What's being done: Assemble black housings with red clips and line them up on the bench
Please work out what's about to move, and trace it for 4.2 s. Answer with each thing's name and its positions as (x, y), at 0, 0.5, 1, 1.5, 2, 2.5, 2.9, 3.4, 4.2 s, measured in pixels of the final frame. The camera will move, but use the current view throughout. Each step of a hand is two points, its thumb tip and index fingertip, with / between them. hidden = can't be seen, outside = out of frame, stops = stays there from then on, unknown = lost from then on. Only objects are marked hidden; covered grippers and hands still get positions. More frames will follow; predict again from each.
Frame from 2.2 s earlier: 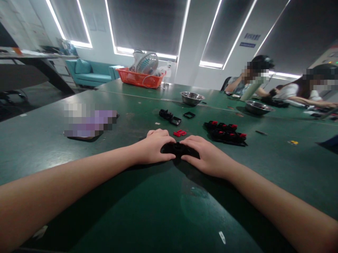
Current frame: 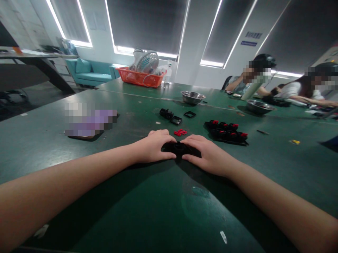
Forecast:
black plastic housing: (179, 148) (179, 149) (179, 149) (179, 149) (179, 149) (179, 149) (179, 149) (185, 151) (186, 150)
left hand: (174, 156)/(175, 145) (174, 156)/(175, 146) (174, 156)/(175, 146) (174, 155)/(174, 147) (174, 156)/(175, 147) (175, 156)/(174, 147) (174, 156)/(175, 146) (179, 159)/(191, 145) (181, 161)/(189, 159)
right hand: (183, 156)/(178, 146) (183, 157)/(179, 146) (183, 157)/(178, 147) (183, 157)/(178, 148) (183, 157)/(178, 148) (182, 157)/(178, 148) (182, 157)/(178, 148) (183, 148)/(178, 140) (181, 153)/(176, 148)

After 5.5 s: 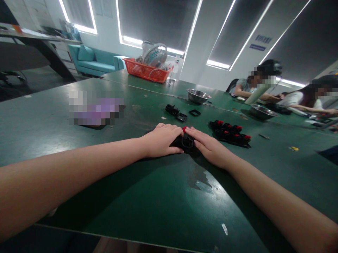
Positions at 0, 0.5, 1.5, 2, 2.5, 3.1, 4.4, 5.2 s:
black plastic housing: (185, 142) (186, 143) (187, 143) (189, 142) (193, 145) (194, 146) (192, 145) (185, 142)
left hand: (182, 150)/(181, 139) (179, 148)/(182, 136) (178, 147)/(183, 136) (175, 141)/(186, 135) (186, 143)/(189, 142) (184, 142)/(189, 143) (179, 138)/(186, 138) (176, 141)/(186, 135)
right hand: (194, 141)/(182, 131) (194, 146)/(184, 136) (192, 148)/(184, 137) (197, 144)/(192, 143) (198, 142)/(192, 141) (201, 143)/(196, 142) (202, 145)/(195, 143) (194, 140)/(190, 140)

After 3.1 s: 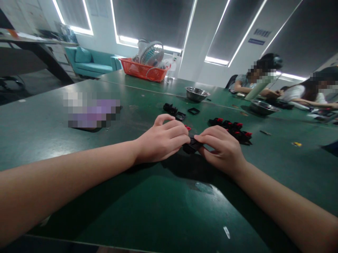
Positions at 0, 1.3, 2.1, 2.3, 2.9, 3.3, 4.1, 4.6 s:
black plastic housing: (192, 145) (190, 145) (183, 142) stops
small red clip: hidden hidden hidden hidden hidden (186, 128) (194, 132) (190, 131)
left hand: (182, 141)/(186, 143) (176, 137)/(184, 138) (174, 141)/(184, 135) (177, 142)/(180, 137) (180, 147)/(176, 139) stops
right hand: (199, 142)/(194, 141) (200, 145)/(193, 142) (193, 139)/(188, 139) (191, 140)/(186, 140) (181, 131)/(178, 130) (188, 134)/(186, 133) (197, 134)/(190, 133) (191, 133)/(187, 131)

